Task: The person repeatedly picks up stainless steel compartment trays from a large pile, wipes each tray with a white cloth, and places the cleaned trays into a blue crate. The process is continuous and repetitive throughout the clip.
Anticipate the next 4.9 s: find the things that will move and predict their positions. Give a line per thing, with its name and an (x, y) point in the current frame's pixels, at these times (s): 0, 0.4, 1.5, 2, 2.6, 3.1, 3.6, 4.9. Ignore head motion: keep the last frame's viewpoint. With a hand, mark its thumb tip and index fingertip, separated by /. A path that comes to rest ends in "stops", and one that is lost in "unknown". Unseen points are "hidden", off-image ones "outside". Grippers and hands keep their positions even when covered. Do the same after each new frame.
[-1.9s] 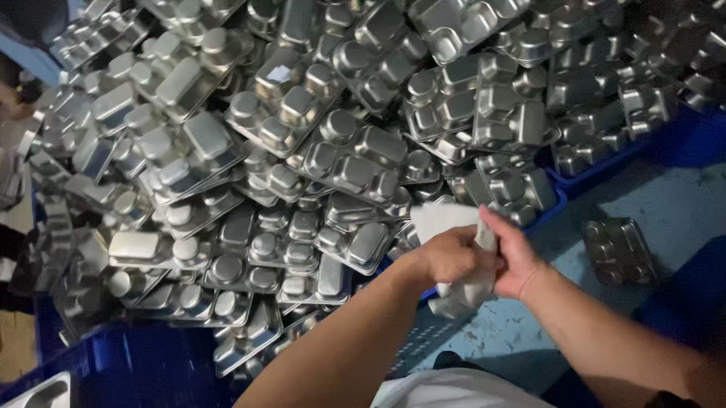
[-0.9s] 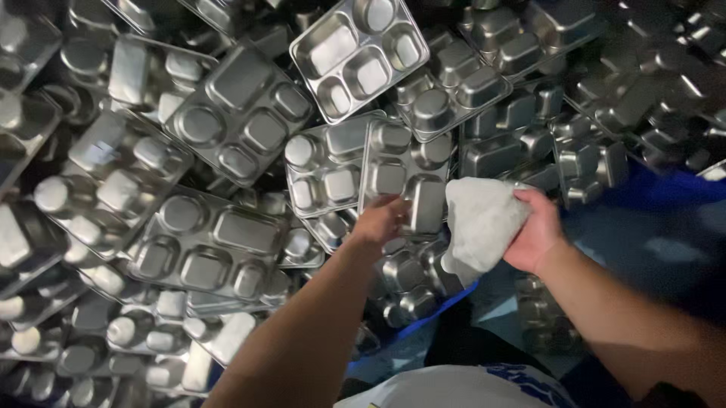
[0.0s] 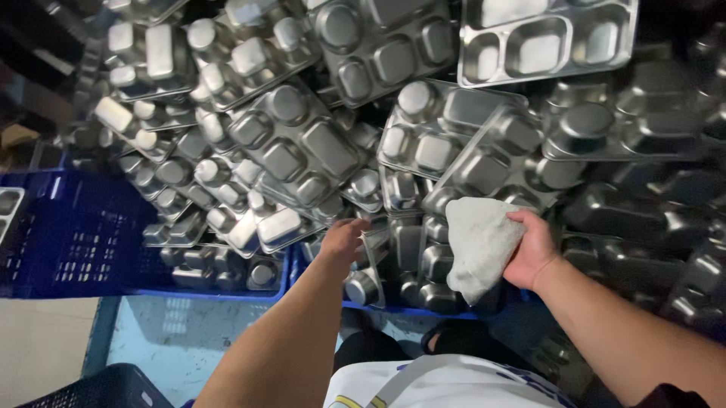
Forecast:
white cloth: (480, 241) (428, 225) (355, 241) (338, 182) (294, 198) (400, 241) (347, 168) (347, 187)
steel compartment tray: (297, 145) (297, 145) (326, 158) (298, 189) (239, 130) (220, 145) (297, 203) (297, 213)
left hand: (367, 221)/(367, 222) (303, 184)/(307, 187) (281, 140)/(297, 142) (303, 145)/(341, 116) (166, 64)/(226, 63) (133, 99)/(224, 82) (290, 184)/(338, 178) (299, 224)/(336, 150)
right hand: (510, 211)/(478, 210) (454, 196)/(433, 196) (383, 220)/(373, 213) (343, 146)/(344, 132) (292, 206)/(305, 155) (435, 217)/(435, 208) (371, 155)/(345, 142) (354, 140)/(357, 137)

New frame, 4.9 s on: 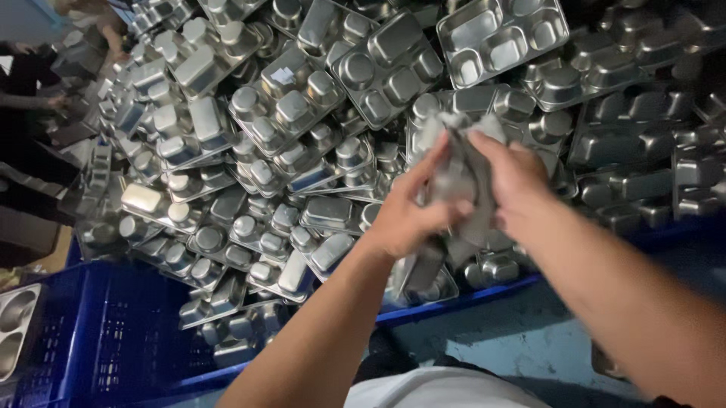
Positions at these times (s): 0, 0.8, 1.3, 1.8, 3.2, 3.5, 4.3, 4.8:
white cloth: (467, 181) (472, 180) (267, 228) (266, 189) (327, 229) (291, 164) (242, 202) (295, 197)
steel compartment tray: (445, 210) (352, 163) (197, 165) (192, 197) (248, 165) (235, 172) (243, 145) (247, 174)
left hand: (464, 211)/(453, 147) (294, 183)/(328, 183) (167, 203)/(203, 187) (160, 230)/(201, 212) (168, 229)/(220, 200) (169, 220)/(218, 197) (169, 211)/(224, 188) (189, 216)/(230, 199)
right hand: (472, 131)/(460, 135) (466, 146)/(482, 139) (270, 314)/(240, 282) (223, 222)/(255, 198) (308, 179)/(321, 184) (280, 179)/(279, 146) (253, 159)/(244, 149) (283, 221)/(303, 214)

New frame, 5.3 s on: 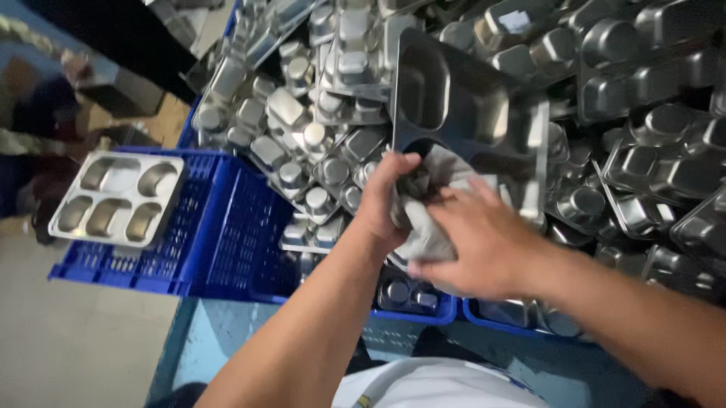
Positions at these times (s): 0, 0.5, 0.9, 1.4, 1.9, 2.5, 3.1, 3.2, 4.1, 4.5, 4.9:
white cloth: (437, 204) (446, 173) (428, 212) (417, 208) (573, 99) (338, 232) (322, 240) (323, 241) (324, 217) (370, 201) (357, 253)
steel compartment tray: (467, 136) (473, 130) (470, 133) (443, 121) (379, 122) (353, 152) (329, 147) (337, 146) (328, 151) (308, 187) (230, 237)
left hand: (418, 163)/(432, 147) (418, 142)/(436, 150) (410, 150)/(431, 158) (388, 145)/(403, 141) (272, 155)/(328, 136) (305, 170)/(340, 173) (286, 168)/(331, 169) (293, 172)/(333, 173) (301, 166)/(337, 168) (258, 199)/(296, 199) (158, 194)/(205, 193)
right hand: (421, 277)/(432, 217) (430, 225)/(428, 190) (413, 251)/(415, 211) (407, 203)/(393, 174) (648, 22)/(599, 9) (309, 255)/(312, 226) (312, 259)/(303, 216) (314, 259)/(301, 223) (319, 244)/(321, 189) (363, 170)/(384, 184) (329, 238)/(343, 228)

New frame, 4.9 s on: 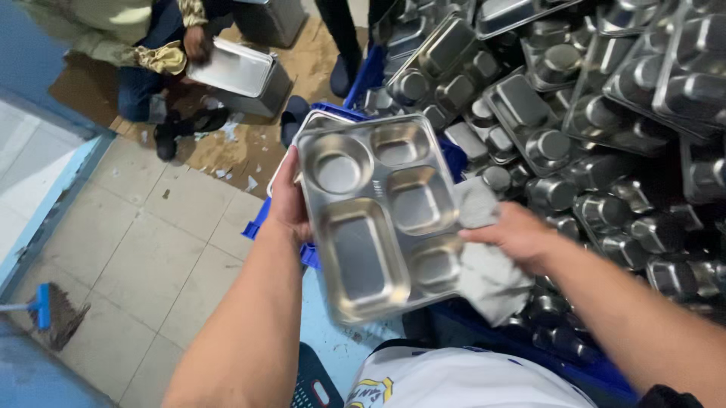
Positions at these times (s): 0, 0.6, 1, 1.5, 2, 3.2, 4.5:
white cloth: (490, 255) (429, 283) (492, 257) (655, 284) outside outside outside
steel compartment tray: (380, 215) (310, 176) outside stops
left hand: (296, 148)/(336, 155) (356, 211)/(375, 173) (449, 205)/(436, 176) (663, 250)/(651, 249) outside outside outside
right hand: (463, 232)/(472, 222) (415, 262)/(409, 262) (509, 238)/(493, 231) (708, 269)/(651, 249) outside outside outside

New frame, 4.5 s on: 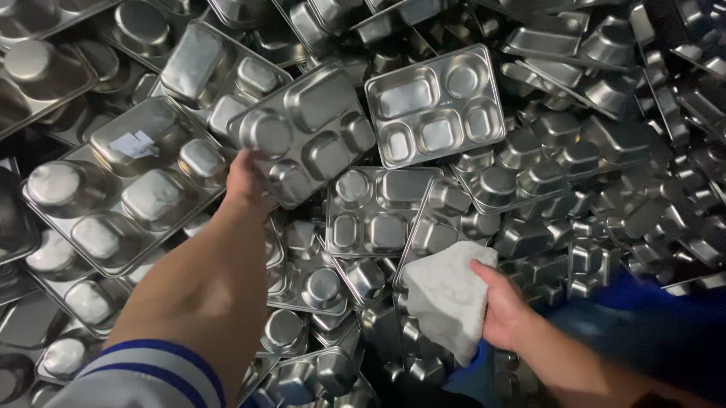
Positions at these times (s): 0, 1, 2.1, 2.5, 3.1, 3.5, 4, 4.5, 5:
white cloth: (450, 297) (376, 289) (391, 200) (294, 317) (362, 326) (435, 328) outside (332, 341) (370, 350)
steel compartment tray: (304, 134) (339, 292) outside outside outside outside outside outside outside
left hand: (252, 152)/(266, 157) (354, 302)/(331, 212) outside outside/(115, 390) outside/(182, 398) outside outside/(124, 360) outside/(5, 390) outside
right hand: (473, 261)/(447, 266) (358, 243)/(331, 234) (366, 208)/(354, 213) (275, 393)/(282, 355) (352, 360)/(358, 339) (436, 305)/(415, 294) outside (352, 394)/(346, 386) (395, 352)/(340, 339)

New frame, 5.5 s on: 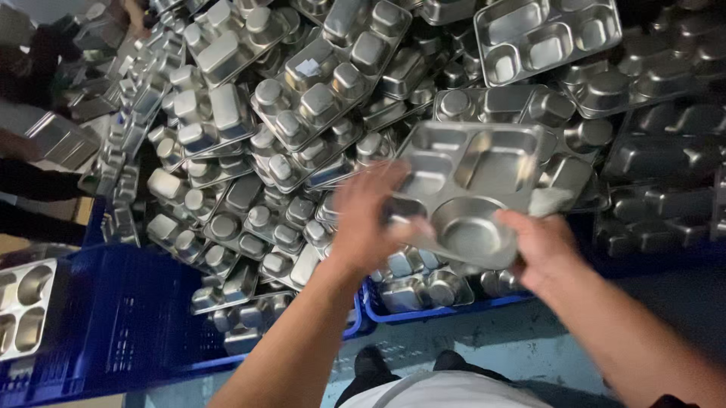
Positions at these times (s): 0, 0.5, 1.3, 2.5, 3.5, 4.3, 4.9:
white cloth: (550, 204) (530, 258) (378, 290) (61, 391) (102, 359) outside outside
steel compartment tray: (467, 190) (452, 148) (319, 307) (81, 371) outside (58, 354) (9, 381)
left hand: (427, 230)/(398, 175) (341, 179)/(379, 169) (349, 205)/(396, 224) (92, 316)/(145, 311) (16, 383)/(70, 344) (58, 344)/(52, 317) outside/(129, 398)
right hand: (502, 214)/(501, 217) (495, 216)/(546, 199) (373, 273)/(376, 271) outside/(57, 407) (94, 364)/(105, 333) outside outside

